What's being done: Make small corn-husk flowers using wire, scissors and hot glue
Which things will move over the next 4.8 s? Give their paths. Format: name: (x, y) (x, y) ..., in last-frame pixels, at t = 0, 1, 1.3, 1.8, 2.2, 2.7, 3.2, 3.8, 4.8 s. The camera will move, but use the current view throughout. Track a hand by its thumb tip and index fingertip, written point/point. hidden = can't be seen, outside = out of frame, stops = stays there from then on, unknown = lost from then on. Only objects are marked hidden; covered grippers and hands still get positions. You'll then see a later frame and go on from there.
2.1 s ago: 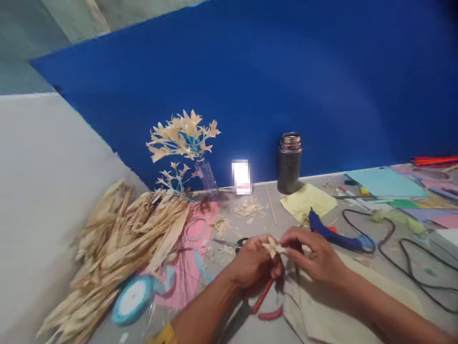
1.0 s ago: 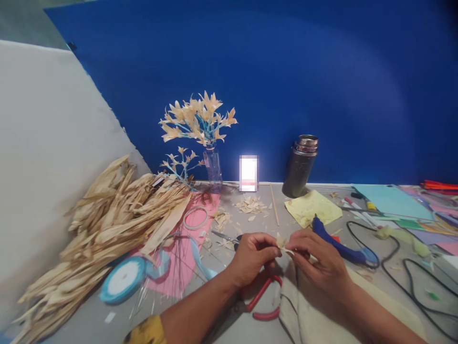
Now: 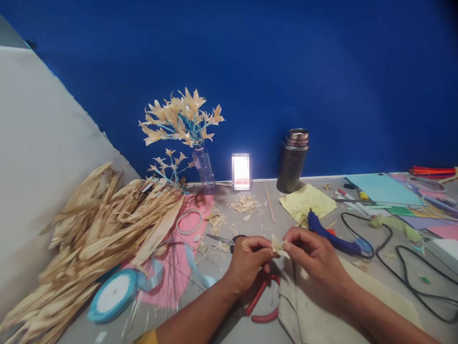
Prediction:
small corn-husk flower: (277, 246) (270, 244) (274, 246) (276, 246) (272, 245) (263, 237) (261, 226) (262, 233) (247, 222)
left hand: (282, 250)/(276, 258) (271, 242)/(267, 242) (276, 248)/(269, 246) (281, 255)/(273, 249) (275, 247)/(271, 252) (270, 242)/(264, 247) (264, 232)/(263, 237) (261, 234)/(260, 237) (253, 221)/(248, 225)
right hand: (284, 243)/(288, 254) (282, 247)/(278, 253) (280, 246)/(281, 258) (284, 245)/(283, 256) (282, 248)/(280, 256) (281, 245)/(279, 251) (281, 244)/(280, 250) (280, 246)/(278, 253) (283, 238)/(282, 245)

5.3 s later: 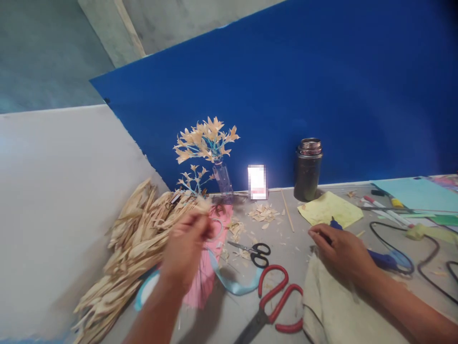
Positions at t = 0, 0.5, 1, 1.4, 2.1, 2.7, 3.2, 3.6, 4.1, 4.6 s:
small corn-husk flower: (203, 204) (293, 245) (299, 259) (307, 245) (292, 247) (275, 233) (276, 226) stops
left hand: (211, 214)/(206, 218) (296, 249)/(288, 250) (297, 260)/(292, 264) (263, 231)/(269, 241) (299, 258)/(295, 255) (276, 236)/(271, 235) (193, 241)/(187, 270) (167, 255)/(167, 260) (164, 243)/(164, 262) (214, 242)/(216, 245)
right hand: (312, 233)/(311, 238) (293, 251)/(294, 252) (292, 259)/(297, 263) (304, 248)/(304, 251) (293, 252)/(301, 253) (300, 244)/(301, 256) (288, 284)/(293, 297) (275, 289)/(280, 302) (273, 295)/(276, 300) (272, 294)/(276, 301)

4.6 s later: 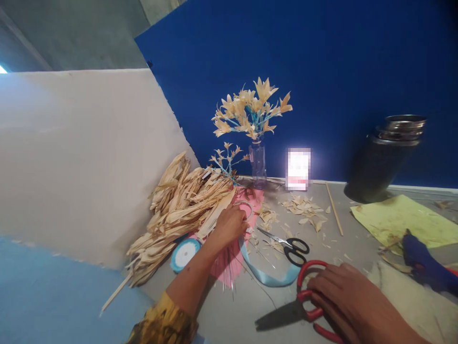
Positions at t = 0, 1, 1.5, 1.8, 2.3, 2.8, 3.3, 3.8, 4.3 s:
white tape roll: (244, 210) (316, 258) (314, 262) (314, 262) (310, 267) (328, 330) (244, 265) (248, 268) hidden
small black-handled scissors: (285, 244) (285, 244) (285, 244) (285, 244) (285, 244) (285, 244) (286, 244) (293, 266) (299, 270)
large red-handled scissors: (304, 308) (313, 317) stops
short strip of white tape: hidden hidden hidden hidden hidden (336, 293) (252, 236) (263, 234) (265, 255)
left hand: (243, 224)/(245, 227) (344, 302)/(361, 285) (340, 308)/(359, 283) (338, 301)/(356, 280) (333, 294)/(326, 258) (330, 301)/(328, 316) (250, 251)/(248, 262) (261, 247)/(262, 258) (266, 251)/(267, 266)
right hand: (311, 297)/(314, 305) (337, 276)/(336, 285) (343, 288)/(340, 298) (340, 286)/(336, 292) (345, 290)/(349, 304) (352, 275)/(358, 277) (301, 251)/(300, 251) (308, 298)/(309, 291) (299, 284)/(309, 296)

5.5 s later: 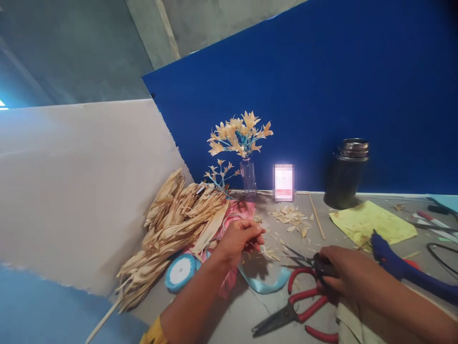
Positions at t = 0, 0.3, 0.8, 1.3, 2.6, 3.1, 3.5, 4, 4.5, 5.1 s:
short strip of white tape: (260, 229) (291, 236) (312, 250) (308, 253) (303, 262) (315, 246) (305, 258) (300, 261) (309, 251) (303, 259)
left hand: (266, 226)/(262, 234) (293, 237)/(288, 244) (311, 248)/(303, 256) (310, 256)/(303, 257) (303, 271)/(298, 266) (283, 240)/(276, 253) (304, 257)/(298, 258) (293, 266)/(293, 267) (275, 242)/(277, 245) (300, 262)/(296, 262)
right hand: (328, 277)/(324, 268) (338, 291)/(331, 287) (314, 245)/(324, 257) (310, 248)/(321, 264) (312, 262)/(314, 274) (322, 240)/(332, 259) (313, 257)/(315, 267) (307, 264)/(310, 276) (311, 247)/(322, 268) (306, 255)/(317, 275)

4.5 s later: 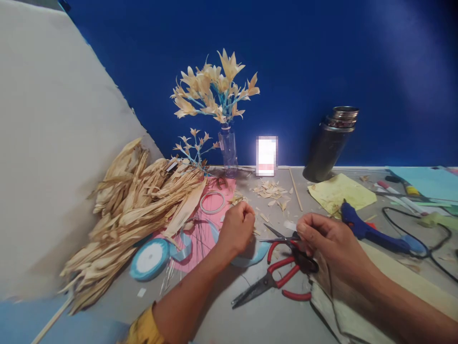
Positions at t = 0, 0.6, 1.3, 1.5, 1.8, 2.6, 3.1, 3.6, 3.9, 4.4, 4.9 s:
short strip of white tape: (291, 226) (285, 234) (284, 238) (287, 233) (282, 222) (288, 239) (289, 244) stops
left hand: (255, 219)/(258, 221) (282, 238)/(277, 238) (278, 239)/(277, 239) (279, 236)/(276, 238) (269, 228)/(267, 231) (289, 241)/(286, 246) (290, 242)/(288, 248) (286, 248)/(284, 252) (289, 246)/(285, 248) (290, 243)/(287, 249) (293, 244)/(290, 248)
right hand: (293, 223)/(301, 241) (288, 231)/(297, 248) (289, 235)/(299, 251) (292, 224)/(292, 234) (315, 213)/(314, 219) (295, 237)/(288, 244) (297, 240)/(291, 248) (294, 243)/(290, 251) (295, 243)/(293, 253) (295, 239)/(291, 250) (297, 243)/(296, 251)

